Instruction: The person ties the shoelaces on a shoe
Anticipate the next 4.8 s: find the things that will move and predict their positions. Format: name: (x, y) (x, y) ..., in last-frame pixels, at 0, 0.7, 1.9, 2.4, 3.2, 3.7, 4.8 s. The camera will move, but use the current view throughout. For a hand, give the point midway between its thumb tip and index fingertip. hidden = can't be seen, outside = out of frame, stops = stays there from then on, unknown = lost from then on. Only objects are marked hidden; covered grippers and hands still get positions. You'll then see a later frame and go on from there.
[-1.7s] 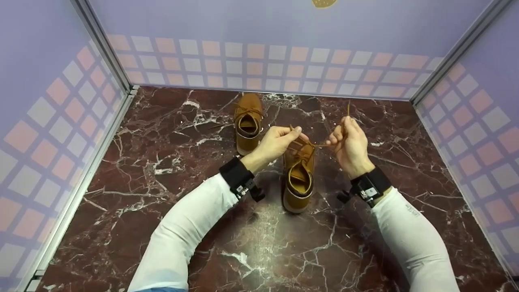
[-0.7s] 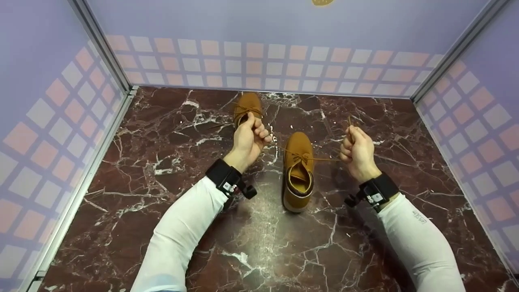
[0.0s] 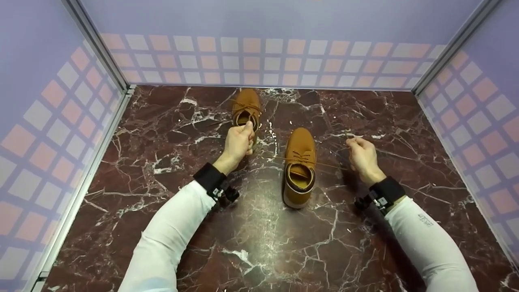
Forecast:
left hand: (248, 128) (277, 137) (291, 157) (293, 147) (301, 139) (301, 138) (304, 140)
right hand: (343, 140) (329, 145) (317, 161) (318, 161) (320, 158) (329, 151) (311, 105)

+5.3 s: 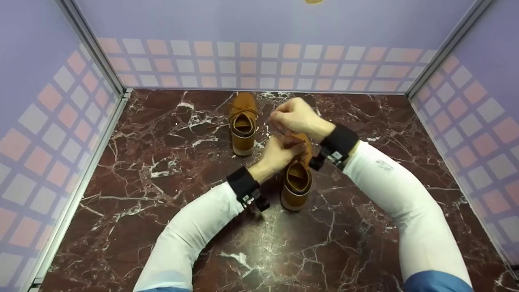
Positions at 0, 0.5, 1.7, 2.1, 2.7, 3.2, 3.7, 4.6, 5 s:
left hand: (303, 145) (298, 144) (302, 143) (296, 143) (276, 161) (278, 152) (285, 136) (301, 145) (307, 157)
right hand: (268, 117) (243, 136) (300, 141) stops

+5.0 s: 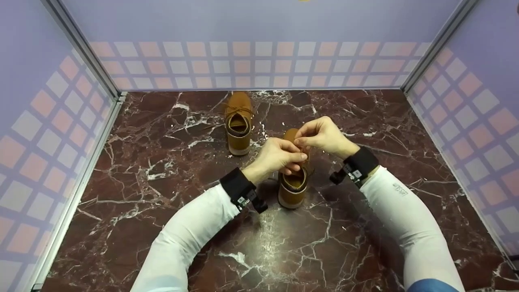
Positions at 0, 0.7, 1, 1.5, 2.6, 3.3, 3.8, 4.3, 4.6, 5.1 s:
left hand: (302, 154) (293, 143) stops
right hand: (293, 139) (295, 139) (295, 139) (298, 149) (298, 151) (295, 150) (296, 153) (296, 152) (296, 149) (300, 145)

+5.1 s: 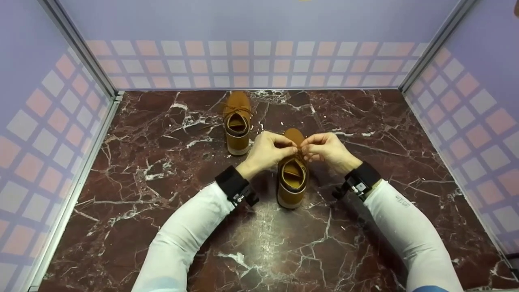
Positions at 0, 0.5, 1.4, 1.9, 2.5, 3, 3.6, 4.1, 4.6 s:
tan suede shoe: (292, 170) (292, 170) (292, 170) (292, 170) (292, 170) (292, 170) (288, 156) (281, 135) (276, 125)
brown shoelace: (298, 152) (298, 152) (298, 150) (298, 154) (298, 154) (296, 152) (289, 143) (282, 123) (276, 114)
left hand: (294, 145) (292, 145) (284, 147) (278, 151) (279, 149) (276, 141) (287, 146) (273, 118) (262, 108)
right hand: (299, 145) (298, 144) (309, 146) (314, 151) (313, 153) (313, 145) (292, 145) (280, 121) (273, 111)

